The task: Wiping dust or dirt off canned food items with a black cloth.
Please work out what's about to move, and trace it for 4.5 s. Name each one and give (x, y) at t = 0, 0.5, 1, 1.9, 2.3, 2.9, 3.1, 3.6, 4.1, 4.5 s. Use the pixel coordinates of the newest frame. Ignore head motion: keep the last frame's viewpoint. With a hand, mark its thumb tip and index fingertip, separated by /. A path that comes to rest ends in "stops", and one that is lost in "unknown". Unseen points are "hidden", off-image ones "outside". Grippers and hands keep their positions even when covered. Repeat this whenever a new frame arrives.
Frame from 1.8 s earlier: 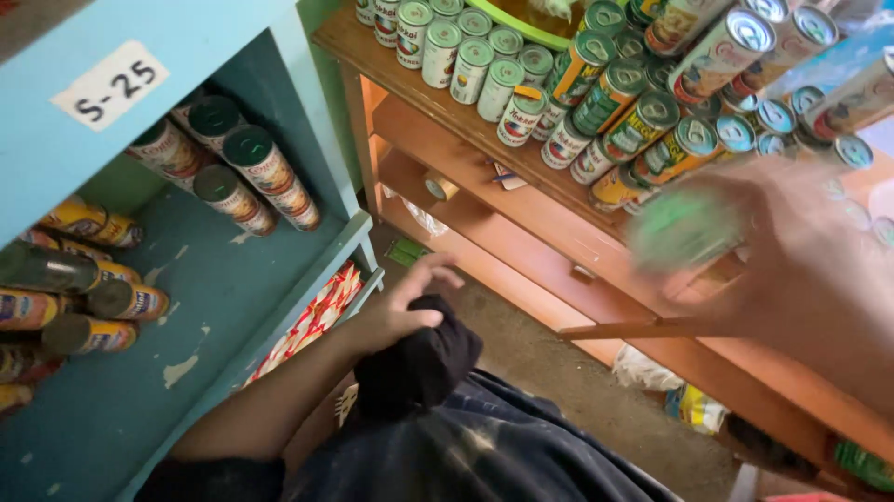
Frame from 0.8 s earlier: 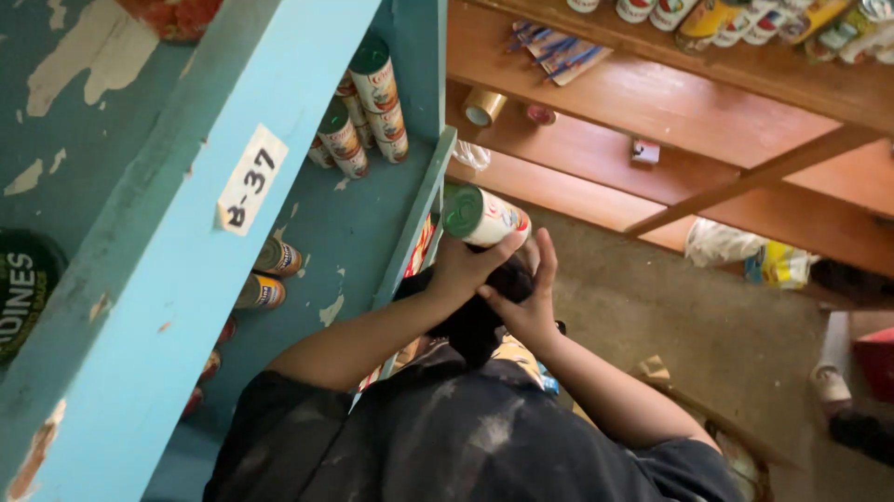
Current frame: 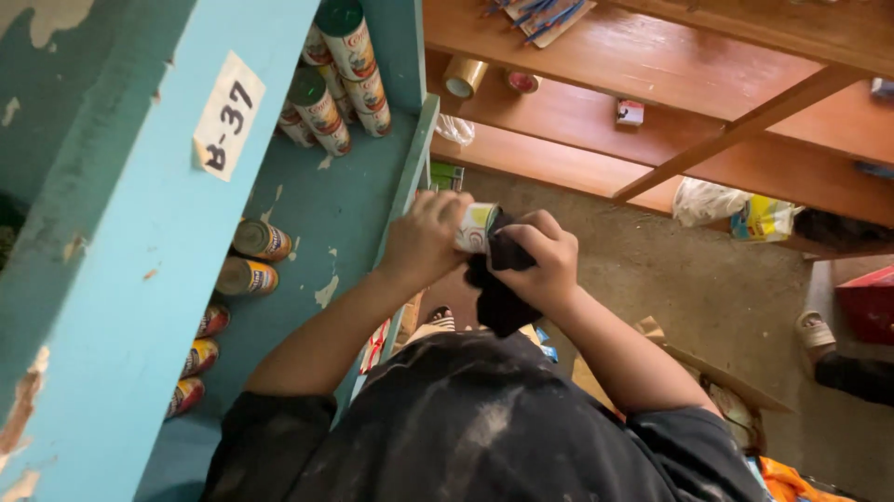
white food can with green lid: (471, 227) (452, 250) (463, 269) (459, 268) (456, 262) (470, 271) (472, 271) (468, 270) (472, 273) (488, 284)
black cloth: (503, 279) (499, 294) (516, 287) (517, 290) (496, 297) (505, 296) (524, 291) (515, 294) (509, 305) (536, 312)
left hand: (468, 246)/(469, 200) (440, 269)/(452, 225) (462, 279)/(465, 238) (463, 281)/(460, 238) (458, 280)/(454, 234) (479, 292)/(471, 248) (481, 287)/(470, 245) (476, 283)/(464, 241) (474, 291)/(469, 246) (484, 298)/(484, 254)
right hand: (491, 251)/(508, 227) (475, 251)/(495, 240) (482, 257)/(503, 241) (477, 249)/(501, 235) (467, 274)/(492, 259) (482, 275)/(505, 268) (491, 240)/(516, 237) (481, 259)/(501, 240) (489, 274)/(505, 270) (513, 255)/(529, 254)

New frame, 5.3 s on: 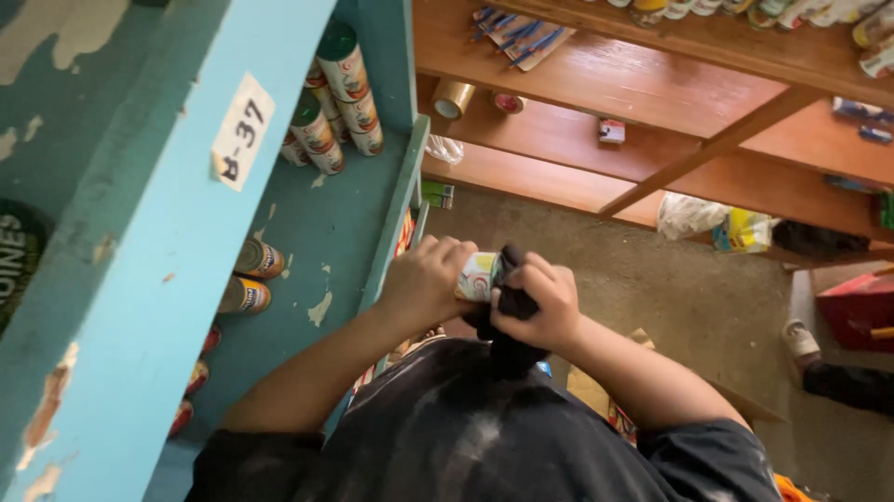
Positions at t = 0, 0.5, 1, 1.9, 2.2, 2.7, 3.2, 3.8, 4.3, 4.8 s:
white food can with green lid: (474, 276) (482, 284) (486, 288) (479, 291) (477, 271) (474, 276) (470, 269) (465, 266) (464, 261) (457, 269)
black cloth: (513, 315) (528, 303) (532, 316) (528, 315) (527, 299) (515, 308) (495, 312) (497, 317) (499, 305) (506, 293)
left hand: (476, 304)/(473, 251) (482, 305)/(480, 257) (480, 303)/(479, 255) (472, 302)/(474, 259) (471, 279)/(474, 242) (474, 290)/(473, 248) (463, 276)/(466, 243) (456, 278)/(461, 239) (452, 270)/(463, 235) (450, 271)/(454, 238)
right hand: (494, 283)/(513, 281) (504, 273)/(523, 261) (500, 275)/(517, 261) (513, 252)/(516, 251) (504, 246)/(520, 247) (488, 275)/(509, 264) (487, 264)/(502, 262) (475, 284)/(493, 270) (482, 262)/(500, 251) (481, 242)/(490, 237)

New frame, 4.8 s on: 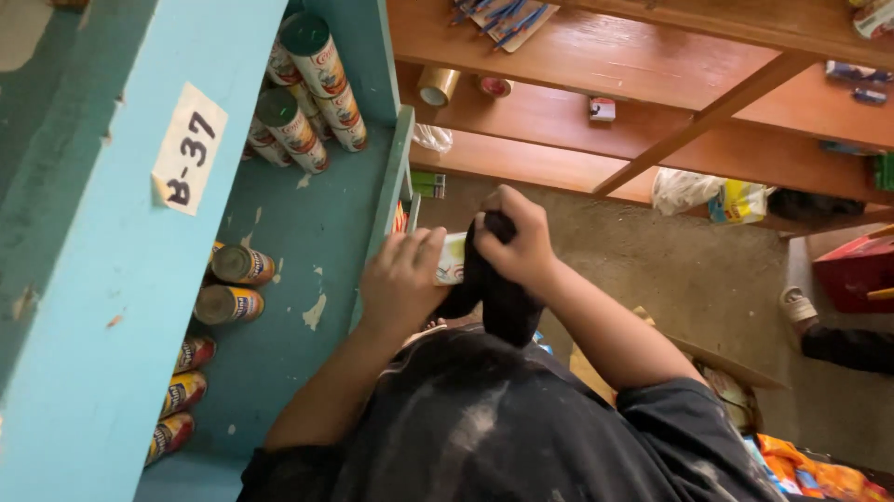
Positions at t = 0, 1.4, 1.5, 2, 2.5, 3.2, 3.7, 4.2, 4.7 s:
black cloth: (499, 283) (497, 296) (505, 280) (496, 302) (490, 303) (509, 285) (495, 299) (501, 284) (493, 305)
left hand: (442, 262)/(444, 228) (449, 252)/(451, 221) (447, 246)/(455, 221) (449, 243)/(456, 225) (447, 246)/(454, 223) (458, 268)/(457, 224) (455, 295)/(450, 241) (447, 283)/(444, 230) (445, 280)/(438, 230)
right hand: (471, 232)/(481, 226) (470, 255)/(482, 239) (482, 234)/(495, 220) (477, 260)/(488, 246) (476, 259)/(488, 251) (469, 269)/(486, 242) (459, 289)/(482, 260) (462, 255)/(485, 229) (451, 287)/(470, 257)

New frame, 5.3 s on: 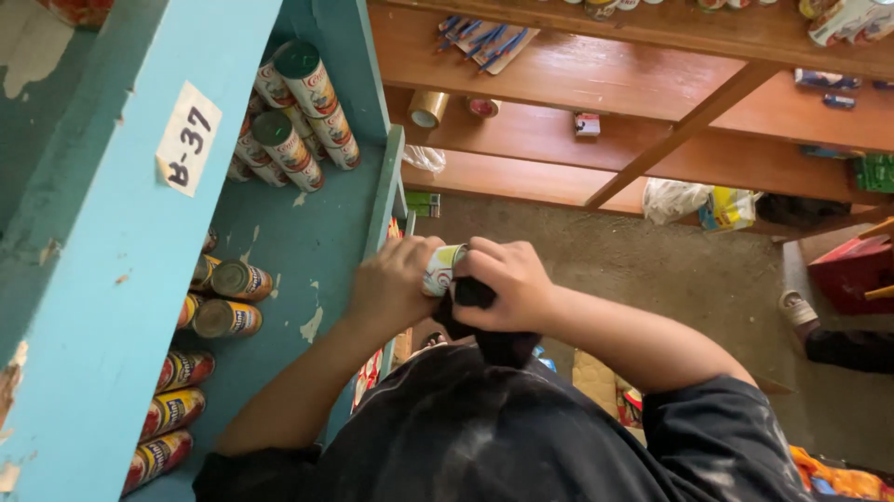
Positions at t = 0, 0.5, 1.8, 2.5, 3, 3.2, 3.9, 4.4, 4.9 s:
white food can with green lid: (440, 271) (443, 274) (417, 274) (430, 279) (436, 284) (438, 284) (445, 269) (450, 258) (460, 279)
black cloth: (489, 312) (498, 308) (476, 273) (471, 281) (479, 288) (486, 289) (490, 292) (513, 282) (519, 303)
left hand: (440, 289)/(438, 241) (453, 290)/(444, 246) (435, 295)/(410, 244) (455, 310)/(432, 255) (460, 316)/(439, 260) (460, 314)/(441, 259) (463, 294)/(444, 239) (464, 282)/(441, 234) (475, 303)/(458, 251)
right hand: (455, 298)/(469, 268) (458, 299)/(482, 267) (479, 275)/(459, 242) (465, 294)/(467, 242) (483, 307)/(469, 249) (476, 320)/(471, 242) (469, 280)/(467, 225) (472, 270)/(481, 229) (488, 293)/(490, 248)

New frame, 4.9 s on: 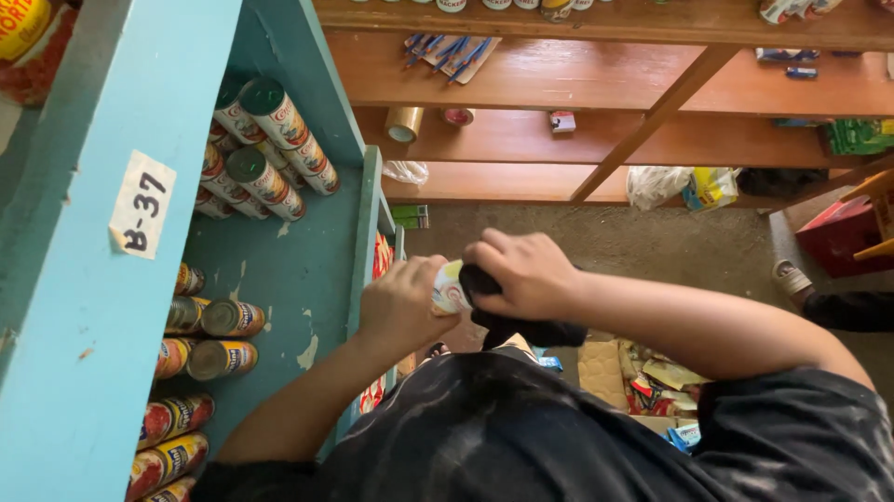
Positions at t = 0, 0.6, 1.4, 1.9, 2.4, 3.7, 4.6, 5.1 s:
white food can with green lid: (446, 289) (431, 279) (437, 286) (444, 286) (433, 280) (435, 283) (438, 289) (430, 282)
black cloth: (506, 307) (494, 310) (495, 311) (501, 299) (496, 317) (490, 308) (489, 306) (487, 317)
left hand: (463, 311)/(441, 261) (453, 302)/(427, 252) (458, 306)/(435, 258) (461, 304)/(436, 258) (454, 299)/(429, 252) (450, 298)/(430, 256) stops
right hand: (475, 300)/(471, 256) (461, 296)/(462, 257) (463, 297)/(462, 259) (466, 277)/(468, 241) (461, 296)/(461, 260) (461, 286)/(464, 252) (461, 281)/(463, 247) (457, 296)/(458, 261)

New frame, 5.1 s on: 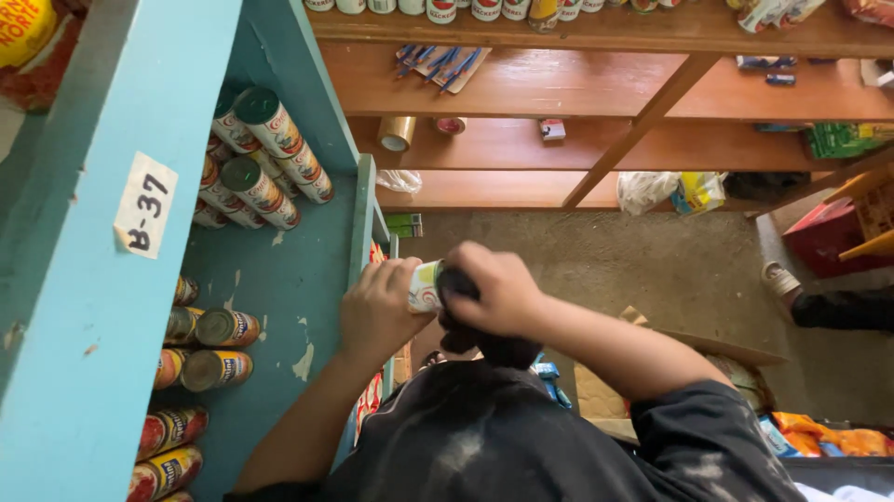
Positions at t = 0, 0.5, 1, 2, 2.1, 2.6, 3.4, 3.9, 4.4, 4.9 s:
white food can with green lid: (423, 287) (423, 288) (430, 293) (486, 274) (490, 274) (513, 286) (526, 276) stops
black cloth: (481, 321) (481, 319) (484, 323) (523, 332) (528, 331) (548, 322) (559, 306) (557, 308) (558, 318) (566, 291)
left hand: (438, 304)/(418, 262) (438, 302)/(416, 260) (443, 313)/(428, 268) (489, 294)/(481, 245) (501, 297)/(483, 245) (517, 303)/(514, 258) (521, 282)/(527, 244) (521, 286)/(518, 247) (528, 297)/(524, 252) (532, 297)/(525, 251)
right hand: (450, 300)/(450, 265) (446, 298)/(453, 266) (458, 304)/(457, 269) (510, 322)/(524, 282) (518, 320)/(531, 278) (541, 316)/(543, 281) (549, 284)/(558, 254) (543, 290)/(553, 256) (543, 298)/(554, 265) (549, 273)/(563, 237)

